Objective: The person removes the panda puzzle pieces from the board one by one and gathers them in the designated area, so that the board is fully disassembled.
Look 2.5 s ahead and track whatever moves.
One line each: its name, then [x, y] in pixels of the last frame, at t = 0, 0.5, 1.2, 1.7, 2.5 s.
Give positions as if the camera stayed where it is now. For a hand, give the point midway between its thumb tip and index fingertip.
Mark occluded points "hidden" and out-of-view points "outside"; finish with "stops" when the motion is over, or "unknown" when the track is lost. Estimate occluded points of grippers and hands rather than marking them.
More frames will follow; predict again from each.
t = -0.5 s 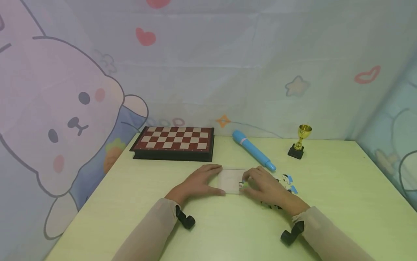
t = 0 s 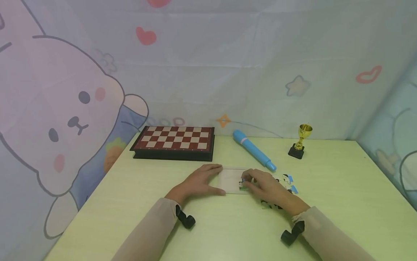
panda jigsaw puzzle piece: [242, 185] [243, 183] [255, 183] [287, 189] [299, 204]
right hand: [239, 179] [239, 179] [252, 178] [281, 185] [291, 195]

